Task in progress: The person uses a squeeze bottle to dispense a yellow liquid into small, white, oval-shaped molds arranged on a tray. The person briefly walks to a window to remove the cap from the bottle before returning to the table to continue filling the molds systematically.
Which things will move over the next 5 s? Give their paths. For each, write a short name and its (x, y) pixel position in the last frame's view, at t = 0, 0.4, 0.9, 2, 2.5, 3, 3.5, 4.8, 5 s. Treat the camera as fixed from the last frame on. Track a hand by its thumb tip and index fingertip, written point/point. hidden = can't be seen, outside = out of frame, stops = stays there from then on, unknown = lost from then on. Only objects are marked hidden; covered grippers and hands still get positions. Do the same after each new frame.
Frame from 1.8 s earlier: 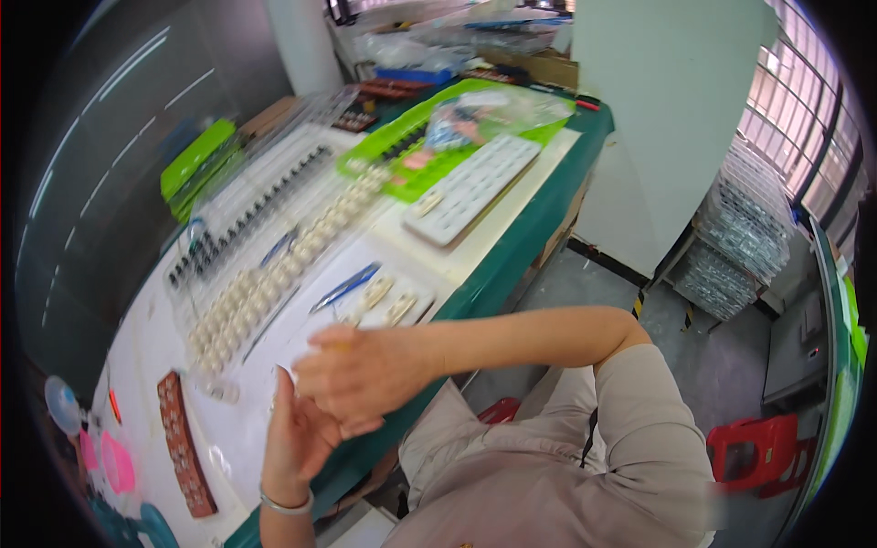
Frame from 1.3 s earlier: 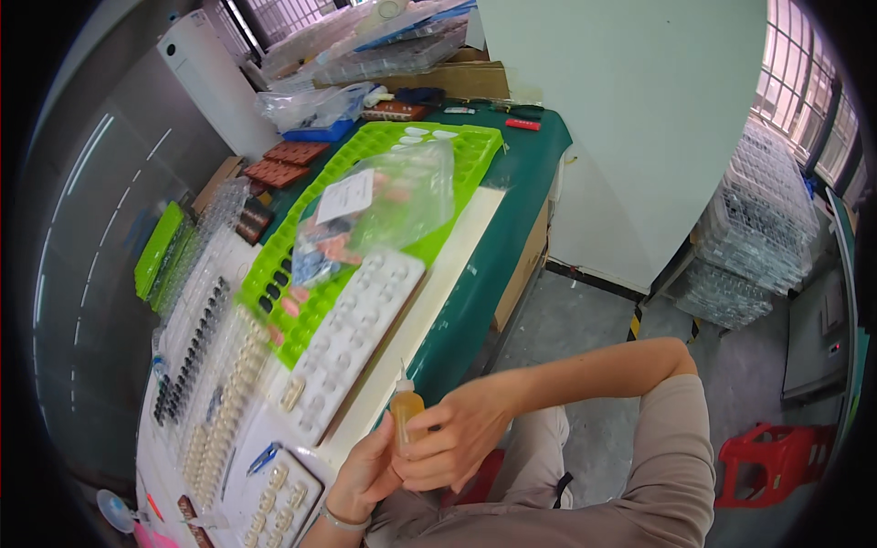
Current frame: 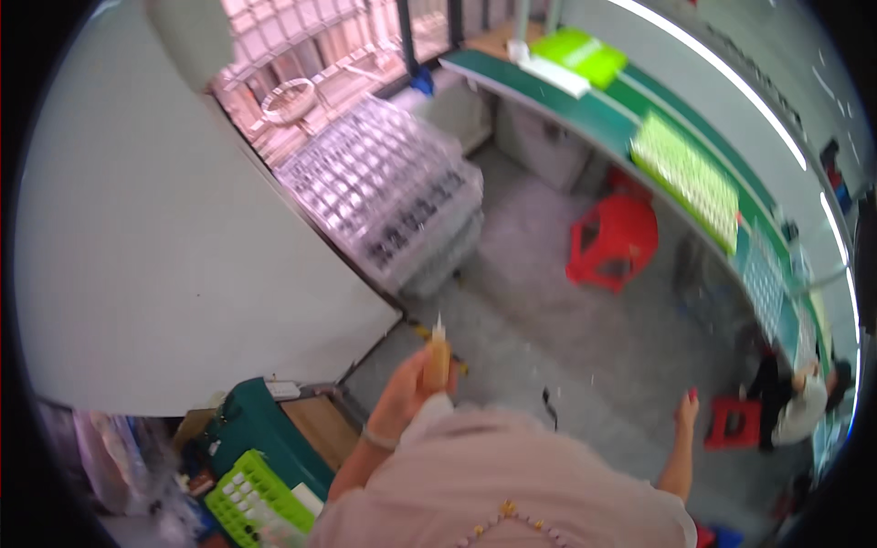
squeeze bottle of yellow liquid: (436, 362) (455, 225) (484, 135) (382, 71) (360, 84) (351, 75) (359, 73) stops
red lighter: (692, 396) (620, 246) (581, 107) (401, 40) (368, 72) (360, 66) (366, 65) stops
left hand: (436, 356)/(450, 352) (450, 207)/(470, 220) (476, 122)/(488, 135) (378, 64)/(384, 72) (360, 77)/(362, 85) (353, 69)/(353, 77) (363, 67)/(360, 74) stops
right hand: (692, 404)/(692, 405) (611, 258)/(605, 250) (576, 118)/(574, 116) (404, 49)/(401, 50) (368, 71)/(366, 80) (360, 64)/(364, 76) (369, 62)/(371, 74) stops

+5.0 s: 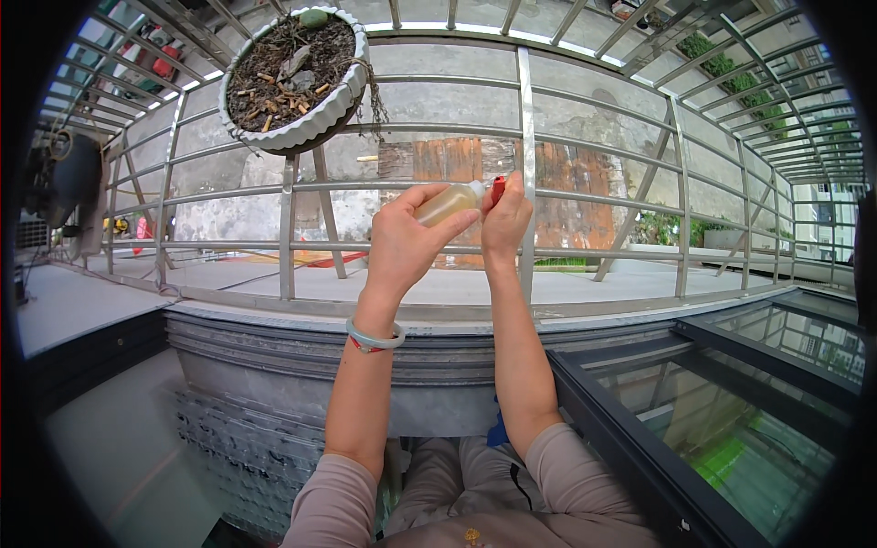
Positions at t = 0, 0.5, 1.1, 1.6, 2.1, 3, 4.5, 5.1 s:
squeeze bottle of yellow liquid: (447, 205) (456, 206) (469, 201) (476, 204) (479, 204) (487, 204) (506, 221) (496, 231)
red lighter: (493, 193) (499, 194) (509, 196) (512, 199) (516, 198) (520, 205) (495, 304) (488, 332)
left hand: (469, 216)/(451, 194) (481, 216)/(461, 195) (492, 216)/(475, 194) (496, 208)/(482, 202) (500, 210)/(483, 199) (508, 221)/(484, 189) (528, 233)/(508, 216) (521, 247)/(502, 227)
right hand: (521, 176)/(488, 209) (528, 179)/(493, 205) (532, 181)/(504, 203) (535, 185)/(506, 200) (538, 188)/(511, 202) (537, 195)/(509, 200) (529, 296)/(493, 292) (521, 324)/(483, 322)

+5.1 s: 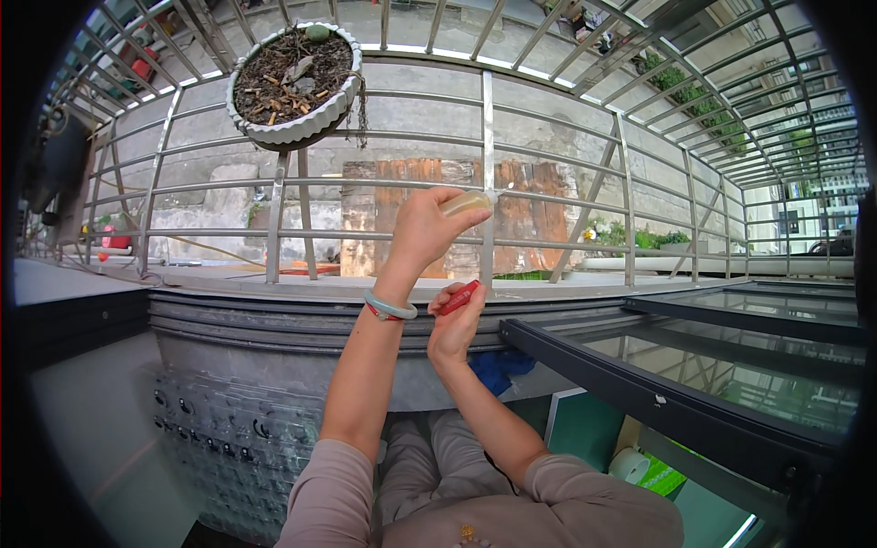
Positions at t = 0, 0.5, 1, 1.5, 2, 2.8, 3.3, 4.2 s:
squeeze bottle of yellow liquid: (466, 205) (464, 210) (463, 210) (463, 210) (369, 269) outside outside outside
red lighter: (459, 297) (456, 298) (455, 298) (455, 298) (462, 289) (292, 432) outside (227, 542)
left hand: (486, 215)/(470, 204) (483, 218)/(468, 207) (482, 218)/(470, 207) (484, 217)/(470, 207) (386, 271)/(379, 256) outside outside outside

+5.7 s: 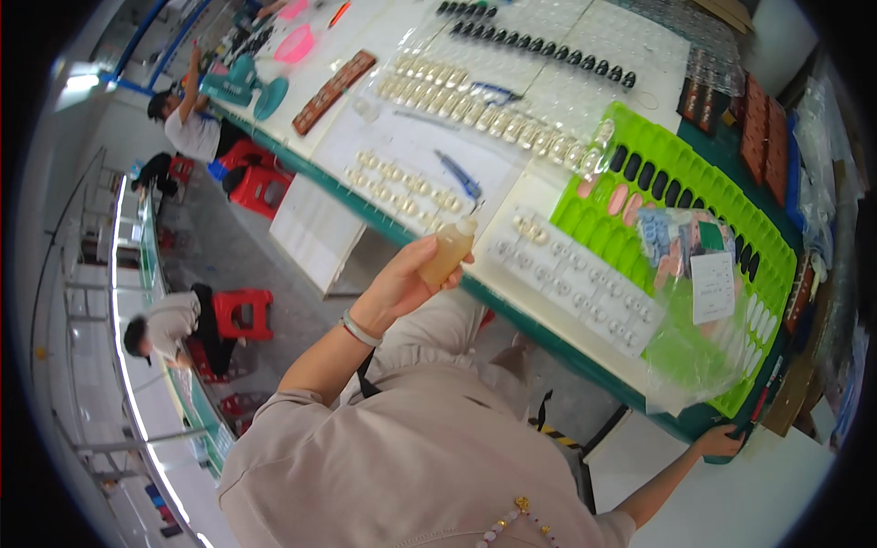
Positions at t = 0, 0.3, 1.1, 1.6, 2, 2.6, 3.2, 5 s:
squeeze bottle of yellow liquid: (447, 255) (495, 226) (407, 214) (366, 252) (360, 161) (359, 130) (352, 124) (361, 124)
red lighter: (737, 434) (738, 379) (480, 327) hidden hidden hidden hidden hidden
left hand: (433, 241)/(468, 242) (467, 212)/(513, 222) (398, 222)/(433, 203) (348, 245)/(374, 237) (309, 187)/(322, 180) (340, 139)/(367, 119) (335, 131)/(355, 114) (348, 126)/(365, 113)
right hand: (738, 427)/(744, 433) (733, 445)/(736, 454) unknown

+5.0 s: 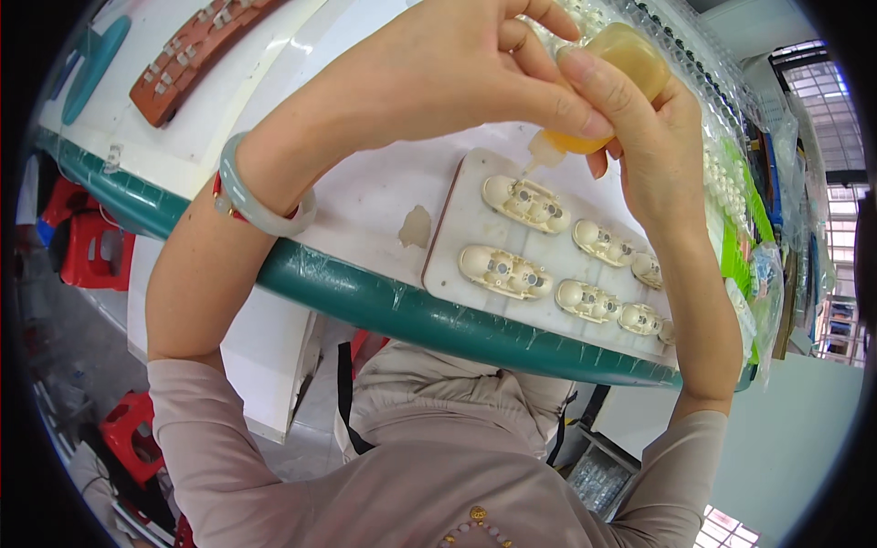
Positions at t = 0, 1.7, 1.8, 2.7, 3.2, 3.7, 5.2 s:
squeeze bottle of yellow liquid: (604, 90) (653, 131) (662, 133) (666, 168) (672, 177) (673, 176) (702, 202)
left hand: (629, 93)/(589, 51) (466, 213)/(538, 131) (466, 213)/(537, 132) (467, 210)/(536, 133) (466, 213)/(540, 132) (469, 213)/(541, 134) (462, 217)/(535, 132)
right hand: (578, 56)/(573, 78) (659, 98)/(630, 106) (670, 101)/(636, 109) (673, 142)/(651, 133) (677, 152)/(659, 143) (673, 154)/(661, 144) (708, 182)/(686, 173)

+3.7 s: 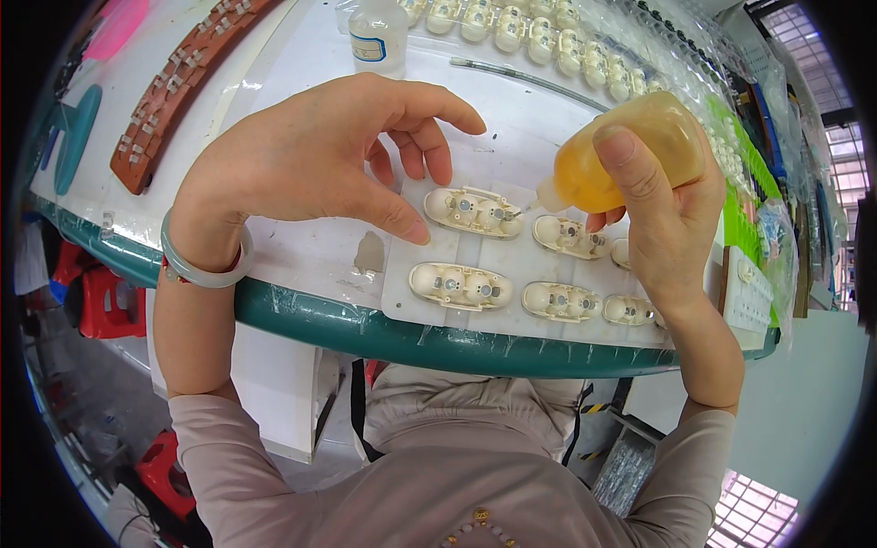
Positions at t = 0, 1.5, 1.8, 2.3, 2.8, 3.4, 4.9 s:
squeeze bottle of yellow liquid: (625, 153) (670, 176) (663, 173) (681, 181) (672, 176) (699, 211) (701, 211)
left hand: (416, 231)/(479, 136) (409, 237)/(475, 135) (410, 236)/(474, 136) (414, 239)/(475, 137) (415, 242)/(474, 137) (413, 251)/(464, 135) (415, 252)/(456, 132)
right hand: (614, 130)/(611, 119) (668, 152)/(649, 144) (659, 148)/(645, 141) (681, 154)/(660, 152) (671, 150)/(655, 146) (700, 195)/(685, 177) (697, 200)/(691, 172)

